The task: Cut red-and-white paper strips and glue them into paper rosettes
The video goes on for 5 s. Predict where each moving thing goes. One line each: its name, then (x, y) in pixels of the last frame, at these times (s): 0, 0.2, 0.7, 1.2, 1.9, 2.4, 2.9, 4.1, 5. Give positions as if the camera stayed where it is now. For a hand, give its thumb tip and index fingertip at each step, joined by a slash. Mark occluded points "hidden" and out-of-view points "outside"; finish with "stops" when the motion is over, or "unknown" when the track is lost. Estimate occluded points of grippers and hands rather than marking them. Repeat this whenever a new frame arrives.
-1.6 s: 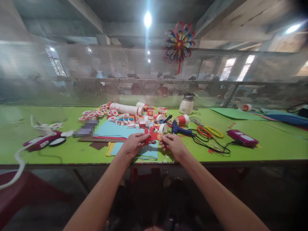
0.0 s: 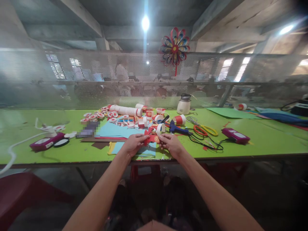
red-and-white paper strip: (152, 137) (150, 135) (151, 129) (153, 132) (150, 133) (146, 133) (145, 133) (139, 129) (139, 130)
scissors with red and yellow handles: (203, 130) (203, 130) (203, 130) (203, 130) (203, 130) (202, 131) hidden (168, 146) (168, 146)
left hand: (150, 137)/(149, 138) (149, 134)/(148, 134) (150, 133)/(152, 132) (152, 136)/(153, 137) (149, 134)/(147, 134) (146, 133)/(145, 133) (143, 131)/(143, 132) (140, 128)/(141, 128) (141, 128)/(141, 128)
right hand: (158, 136)/(158, 140) (156, 139)/(158, 142) (153, 132)/(153, 134) (155, 130)/(158, 135) (176, 123)/(176, 127) (199, 125)/(199, 124) unknown

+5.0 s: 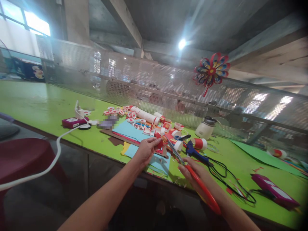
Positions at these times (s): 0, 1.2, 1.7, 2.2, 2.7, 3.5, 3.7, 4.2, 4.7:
red-and-white paper strip: (161, 141) (158, 136) (161, 131) (167, 129) (163, 131) (159, 129) (159, 129) (168, 130) (172, 131)
scissors with red and yellow handles: (190, 171) (189, 161) (180, 167) stops
left hand: (163, 139)/(163, 140) (162, 135)/(161, 136) (164, 132)/(164, 132) (170, 130)/(169, 129) (166, 133)/(166, 132) (158, 130)/(159, 129) (159, 130)/(159, 129) (168, 131)/(167, 132) (173, 132)/(172, 134)
right hand: (178, 166)/(177, 163) (179, 159)/(179, 157) (180, 168)/(176, 161) (192, 148)/(191, 150) (203, 144)/(201, 145) (162, 146)/(163, 146) (162, 145)/(163, 147) (172, 129)/(172, 134) (174, 132)/(174, 137)

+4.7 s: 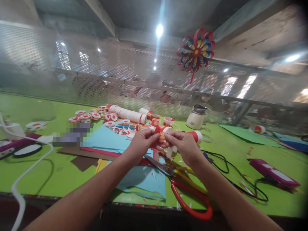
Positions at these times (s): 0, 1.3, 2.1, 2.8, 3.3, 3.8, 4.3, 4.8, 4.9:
red-and-white paper strip: (162, 134) (158, 136) stops
blue hot glue gun: (187, 147) (187, 147) (186, 147) (199, 129) (189, 137) (183, 140) stops
left hand: (164, 136)/(163, 137) (159, 137)/(158, 137) (156, 136)/(156, 137) (155, 135)/(155, 136) (156, 134)/(155, 135) (157, 135)/(156, 137) stops
right hand: (165, 135)/(165, 142) (190, 137)/(187, 139) (193, 153)/(190, 150) (202, 138)/(202, 128) (191, 143)/(183, 149) (184, 146)/(181, 155) (183, 147)/(182, 157) stops

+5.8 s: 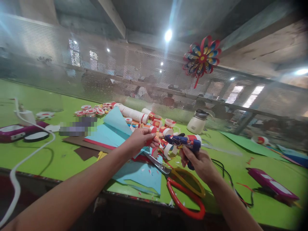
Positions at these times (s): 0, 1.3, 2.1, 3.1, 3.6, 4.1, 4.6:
red-and-white paper strip: (155, 135) (156, 135) (151, 132) (154, 128) (163, 135) (166, 135) (168, 140)
blue hot glue gun: (184, 142) (185, 141) (188, 141) (188, 150) stops
left hand: (157, 135)/(156, 137) (158, 136)/(157, 139) (152, 129)/(150, 130) (155, 132)/(154, 133) (165, 138)/(163, 141) (166, 143)/(162, 145) (165, 142)/(163, 145)
right hand: (183, 149)/(184, 161) (184, 147)/(185, 160) (187, 146)/(188, 157) (197, 152)/(189, 145) (163, 130)/(163, 136) (171, 129)/(172, 133) (170, 135)/(173, 140)

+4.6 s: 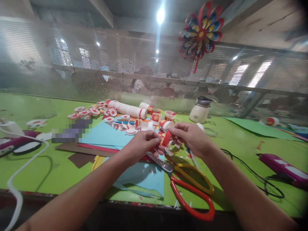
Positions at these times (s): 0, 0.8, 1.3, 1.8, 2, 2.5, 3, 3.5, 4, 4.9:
right hand: (169, 131)/(173, 136) (168, 130)/(173, 136) (168, 131)/(173, 136) (168, 130)/(173, 136) (168, 130)/(174, 136) (170, 124)/(171, 134) (165, 133)/(169, 138) (166, 134)/(169, 140) (166, 135)/(170, 141) (166, 135)/(167, 140)

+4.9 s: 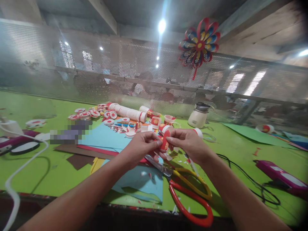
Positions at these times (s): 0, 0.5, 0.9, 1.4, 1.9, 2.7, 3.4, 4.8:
red-and-white paper strip: (165, 139) (164, 137) (164, 135) (164, 137) (162, 137) (153, 132) (153, 132) (154, 136)
blue hot glue gun: hidden hidden hidden hidden hidden (188, 147) (212, 133) (184, 140)
left hand: (166, 143)/(161, 144) (166, 141)/(160, 143) (165, 141)/(161, 143) (157, 132)/(161, 141) (161, 141)/(157, 145) (155, 137)/(152, 138) (154, 137)/(153, 139) (157, 140)/(155, 144)
right hand: (165, 139)/(167, 143) (166, 138)/(167, 143) (164, 140)/(166, 145) (166, 139)/(168, 143) (165, 137)/(166, 141) (195, 154)/(190, 149) (211, 143)/(204, 146) (187, 150)/(189, 164)

